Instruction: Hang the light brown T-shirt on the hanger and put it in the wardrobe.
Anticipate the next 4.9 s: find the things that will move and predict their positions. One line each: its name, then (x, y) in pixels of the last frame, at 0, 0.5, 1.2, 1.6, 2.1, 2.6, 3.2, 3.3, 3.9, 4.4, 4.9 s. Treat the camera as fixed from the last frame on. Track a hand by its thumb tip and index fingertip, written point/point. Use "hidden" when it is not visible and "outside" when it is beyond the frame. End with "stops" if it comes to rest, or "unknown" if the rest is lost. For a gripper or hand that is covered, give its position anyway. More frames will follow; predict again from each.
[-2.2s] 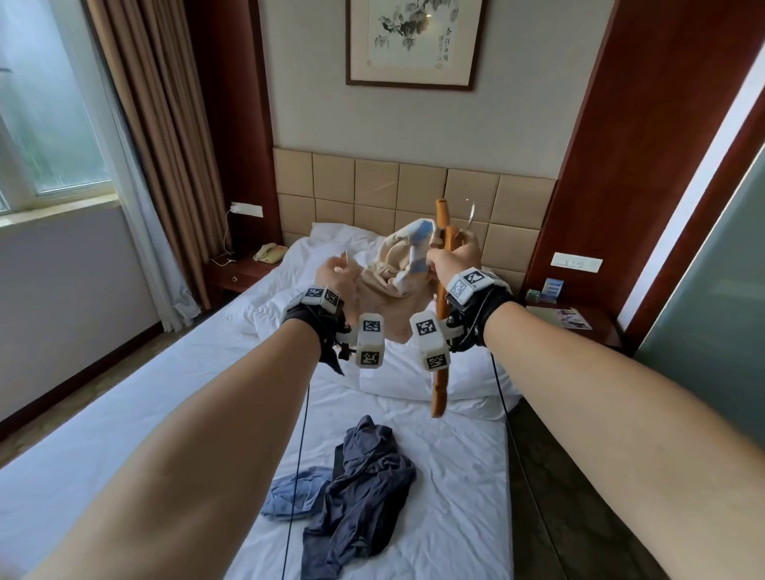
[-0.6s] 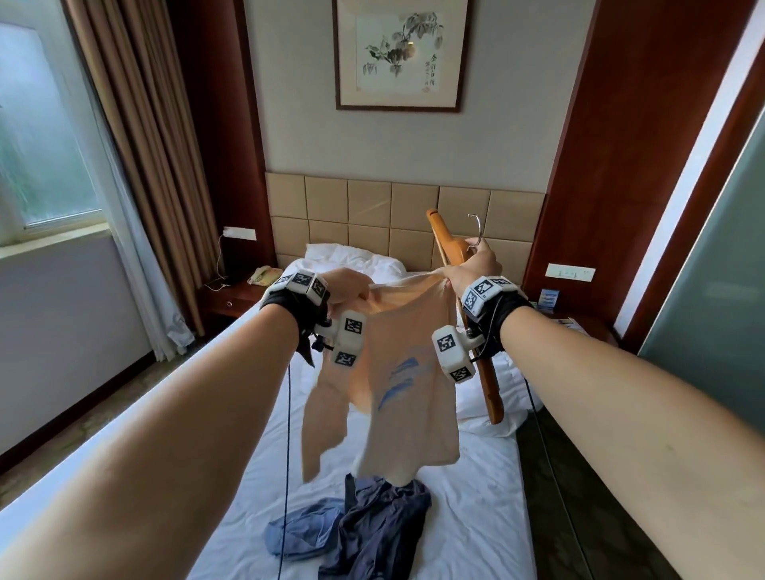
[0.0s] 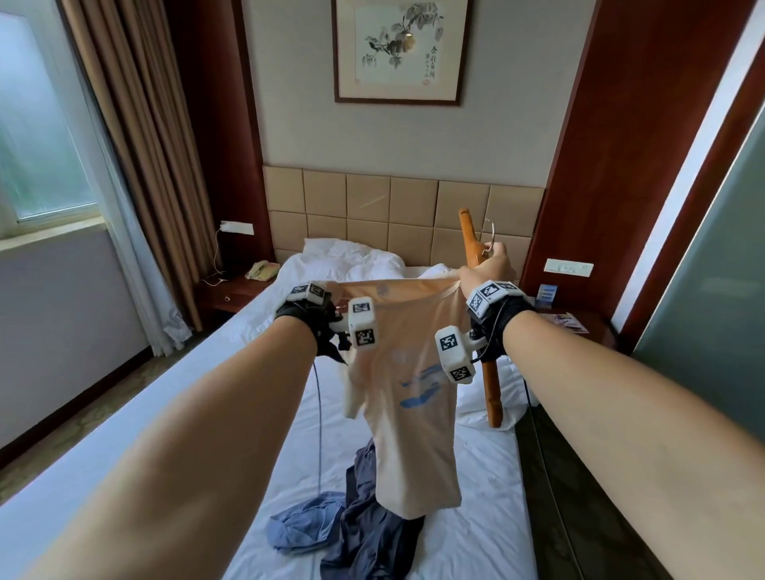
light brown T-shirt: (409, 389) (394, 377) (325, 393) (311, 381) (365, 409) (376, 371) (406, 382) (410, 382) (384, 380) (373, 378) (386, 381)
wooden hanger: (478, 257) (471, 267) (467, 259) (451, 264) (417, 255) (416, 252) (426, 253) (419, 248) (406, 254) (388, 260) (388, 250)
left hand: (361, 304)/(345, 304) (380, 262)/(380, 270) (331, 242)/(331, 250) (324, 241)/(323, 254) (356, 251)/(375, 257) (386, 239)/(388, 241) (446, 230)/(435, 240) (447, 236)/(425, 250) (439, 236)/(404, 262) (424, 246)/(393, 261) (417, 233)/(391, 246)
right hand: (472, 269)/(481, 250) (454, 278)/(465, 264) (474, 232)/(467, 267) (449, 237)/(452, 267) (406, 268)/(413, 255) (406, 271)/(406, 247) (413, 266)/(416, 256) (405, 269)/(402, 257) (394, 276)/(403, 264) (421, 281)/(427, 280) (449, 290)/(453, 293)

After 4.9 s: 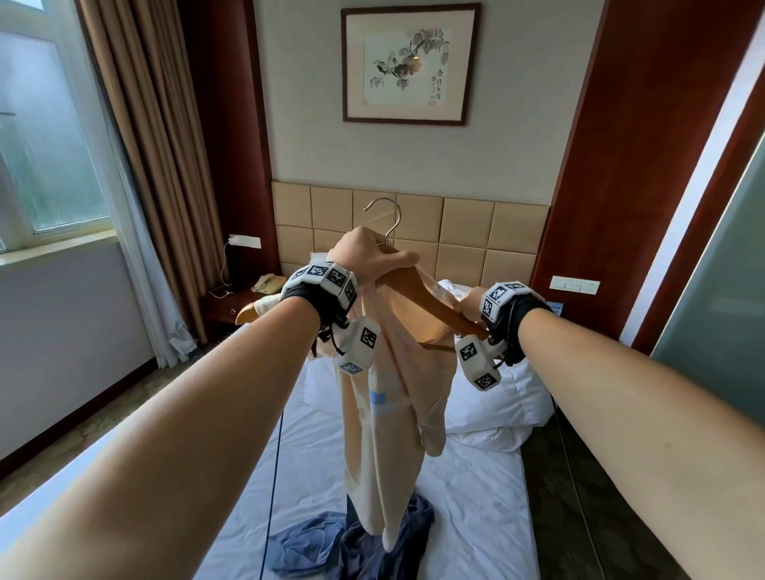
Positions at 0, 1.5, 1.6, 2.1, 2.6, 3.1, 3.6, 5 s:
light brown T-shirt: (388, 401) (402, 380) (403, 380) (406, 388) (395, 380) (411, 411) (423, 411) (496, 573)
wooden hanger: (392, 270) (397, 269) (397, 267) (400, 267) (397, 271) (407, 285) (430, 265) (546, 390)
left hand: (421, 254)/(395, 266) (417, 254)/(387, 271) (416, 252)/(393, 267) (419, 251)/(388, 267) (416, 253)/(393, 263) (431, 273)/(402, 282) (430, 260)/(419, 265) (412, 416)/(408, 420)
right hand: (452, 309)/(456, 312) (499, 355)/(509, 338) (496, 342)/(502, 337) (520, 332)/(519, 329) (480, 321)/(483, 319) (431, 280)/(446, 298) (425, 290)/(433, 269) (564, 428)/(559, 382)

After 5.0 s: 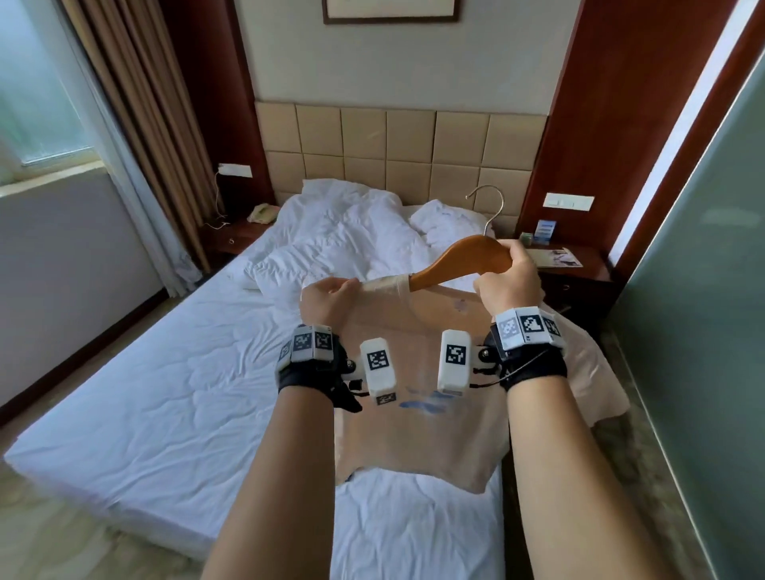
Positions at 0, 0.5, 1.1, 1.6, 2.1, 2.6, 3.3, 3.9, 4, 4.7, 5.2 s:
light brown T-shirt: (424, 389) (402, 404) (347, 349) (329, 350) (323, 338) (321, 332) (298, 331) (318, 337) (337, 338) outside hidden
wooden hanger: (476, 255) (458, 264) (415, 252) (340, 230) (315, 221) (315, 223) (307, 220) (347, 223) (373, 220) outside hidden
left hand: (361, 280)/(360, 286) (316, 290)/(316, 307) (291, 276)/(289, 281) (345, 223)/(343, 233) (314, 195)/(313, 222) (317, 201)/(316, 224) (310, 197)/(305, 219) (350, 199)/(346, 219) (375, 194)/(370, 216) outside unknown
right hand: (488, 284)/(487, 247) (475, 285)/(472, 254) (428, 274)/(428, 245) (353, 253)/(348, 221) (400, 244)/(403, 258) (423, 240)/(420, 250) (320, 262)/(318, 265) (371, 243)/(372, 222) (383, 247)/(388, 224) outside unknown

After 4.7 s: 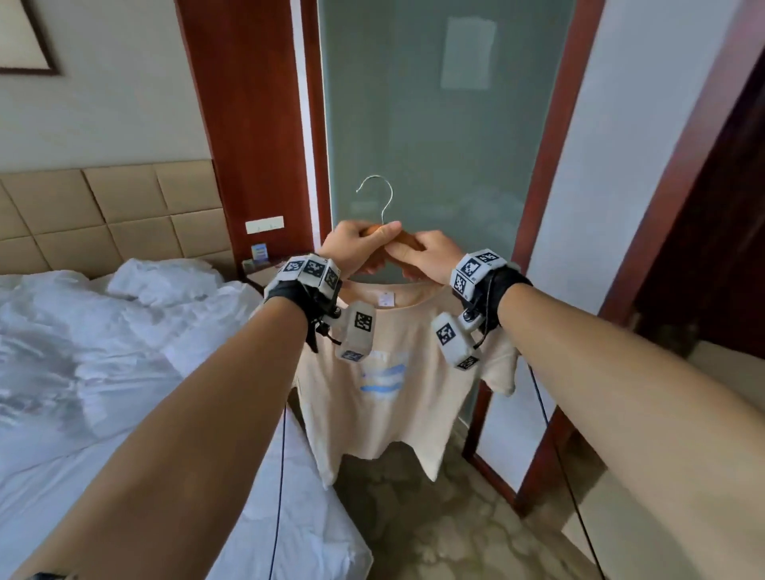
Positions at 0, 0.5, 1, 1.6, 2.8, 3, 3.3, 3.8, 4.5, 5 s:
light brown T-shirt: (388, 377) (607, 413) outside outside outside outside outside outside outside outside
wooden hanger: (390, 245) (707, 233) outside outside outside outside outside outside outside outside
left hand: (401, 225)/(394, 246) (722, 205)/(681, 239) outside outside outside outside outside outside outside outside
right hand: (387, 244)/(399, 261) (709, 225)/(709, 261) outside outside outside outside outside outside outside outside

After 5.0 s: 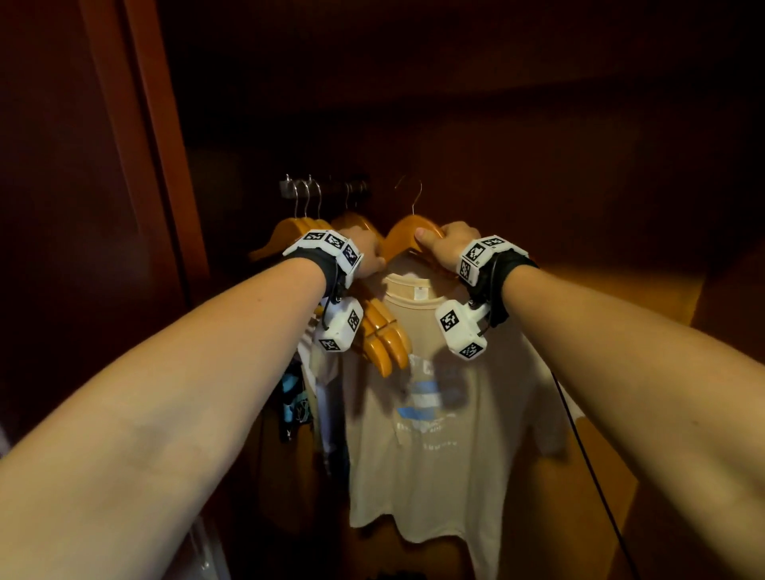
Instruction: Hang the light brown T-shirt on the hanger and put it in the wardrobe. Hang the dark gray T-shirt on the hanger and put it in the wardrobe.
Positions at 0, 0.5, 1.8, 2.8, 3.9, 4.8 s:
light brown T-shirt: (436, 413) (389, 397) (372, 413) stops
wooden hanger: (414, 233) (351, 204) (343, 224) (343, 224) (343, 224) hidden
wooden hanger: (323, 230) (323, 230) (323, 230) (328, 212) (416, 195) hidden
left hand: (383, 263)/(368, 270) (317, 169)/(301, 154) (311, 176)/(299, 186) (310, 182)/(293, 192) (413, 226)/(419, 243) outside
right hand: (412, 227)/(430, 246) (360, 201)/(373, 211) (345, 207)/(354, 208) (338, 221)/(350, 225) (436, 196)/(458, 197) unknown

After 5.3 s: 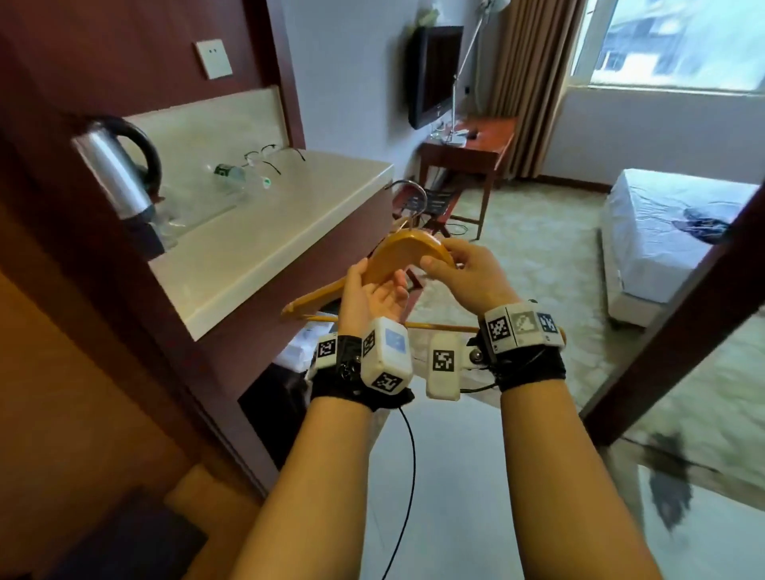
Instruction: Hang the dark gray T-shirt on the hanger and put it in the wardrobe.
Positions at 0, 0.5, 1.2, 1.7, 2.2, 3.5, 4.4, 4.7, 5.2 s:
wooden hanger: (406, 251) (510, 204) (605, 152) (649, 127) (695, 122) outside outside outside outside
dark gray T-shirt: (708, 228) (708, 228) (708, 228) (708, 228) (708, 228) (708, 228) (736, 226) (743, 214) (741, 192)
left hand: (374, 260)/(397, 268) (486, 206)/(502, 212) (585, 154)/(596, 157) (630, 132)/(640, 133) (681, 126)/(686, 127) (738, 193)/(738, 189) (736, 211)/(729, 217) (749, 202)/(740, 206) (752, 176)/(745, 181)
right hand: (422, 260)/(422, 259) (522, 208)/(522, 209) (608, 153)/(610, 153) (649, 129)/(651, 130) (687, 124)/(688, 122) outside outside outside outside

